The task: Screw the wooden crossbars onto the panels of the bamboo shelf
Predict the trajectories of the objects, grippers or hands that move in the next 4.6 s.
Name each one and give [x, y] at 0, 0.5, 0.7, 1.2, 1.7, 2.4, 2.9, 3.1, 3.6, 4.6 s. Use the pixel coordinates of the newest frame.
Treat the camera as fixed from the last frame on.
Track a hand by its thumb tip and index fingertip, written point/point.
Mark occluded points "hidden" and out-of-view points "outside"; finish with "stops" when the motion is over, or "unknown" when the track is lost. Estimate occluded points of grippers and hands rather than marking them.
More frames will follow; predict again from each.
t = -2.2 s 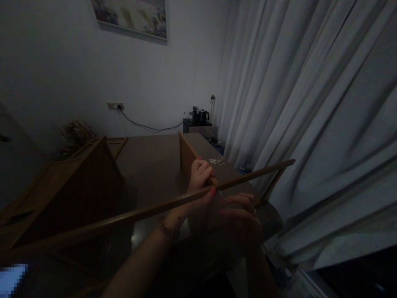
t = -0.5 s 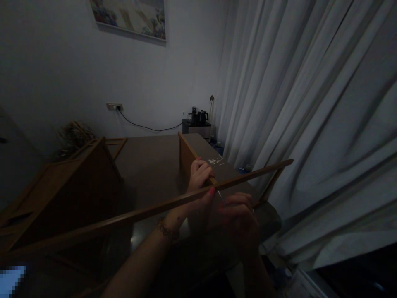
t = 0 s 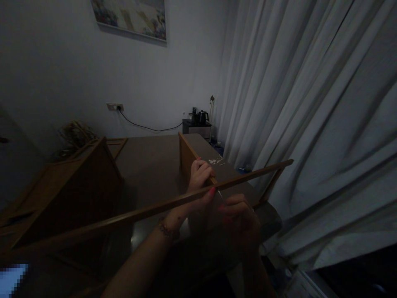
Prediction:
right hand: [223, 214]/[221, 213] [222, 213]/[221, 213] [223, 212]/[222, 213] [229, 211]/[225, 209] [229, 211]/[219, 209] [228, 213]/[221, 206] [228, 212]/[220, 210] [227, 212]/[224, 209] [228, 212]/[227, 209] [230, 209]/[230, 214]

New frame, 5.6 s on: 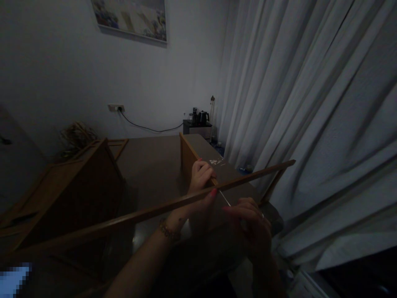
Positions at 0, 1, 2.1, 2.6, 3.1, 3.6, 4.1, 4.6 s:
right hand: [233, 213]/[225, 211] [229, 217]/[218, 205] [224, 219]/[220, 211] [221, 218]/[218, 212] [220, 218]/[219, 212] [226, 219]/[219, 209] [226, 216]/[220, 209] [225, 214]/[221, 211]

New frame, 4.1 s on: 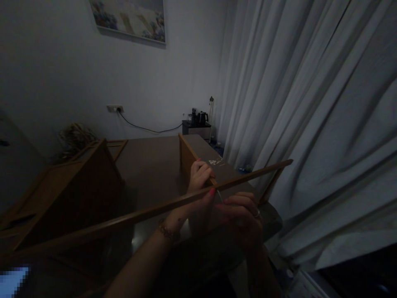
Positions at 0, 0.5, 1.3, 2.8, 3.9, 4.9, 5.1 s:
right hand: [225, 215]/[219, 209] [223, 214]/[219, 210] [225, 211]/[217, 204] [235, 207]/[229, 204] [231, 203]/[231, 215] [229, 216]/[221, 210] [226, 218]/[222, 212]

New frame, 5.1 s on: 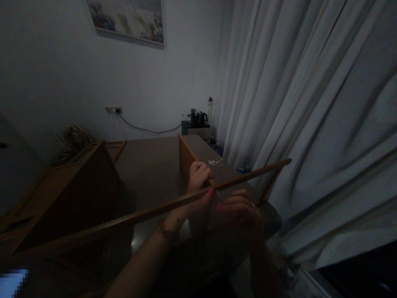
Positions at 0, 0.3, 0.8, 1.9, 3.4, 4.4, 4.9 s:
right hand: [225, 218]/[221, 212] [222, 220]/[220, 212] [224, 217]/[223, 212] [230, 208]/[227, 206] [240, 198]/[228, 204] [229, 206]/[230, 201] [229, 206]/[231, 207]

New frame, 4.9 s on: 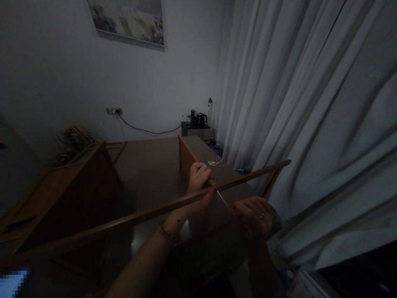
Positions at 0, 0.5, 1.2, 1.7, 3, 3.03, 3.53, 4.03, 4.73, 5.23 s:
left hand: [216, 189]/[212, 184] [216, 189]/[213, 184] [217, 189]/[213, 184] [217, 187]/[213, 184] [208, 209]/[194, 179] [206, 213]/[191, 183] outside [124, 296]/[121, 297] [175, 217]/[172, 216] [193, 227]/[194, 234]
right hand: [230, 206]/[231, 208] [230, 206]/[229, 211] [228, 208]/[227, 213] [227, 208]/[227, 219] [230, 211]/[223, 215] [229, 212]/[222, 216] [218, 211]/[214, 215] [216, 213]/[213, 218] [218, 214]/[216, 212] [223, 217]/[221, 209]

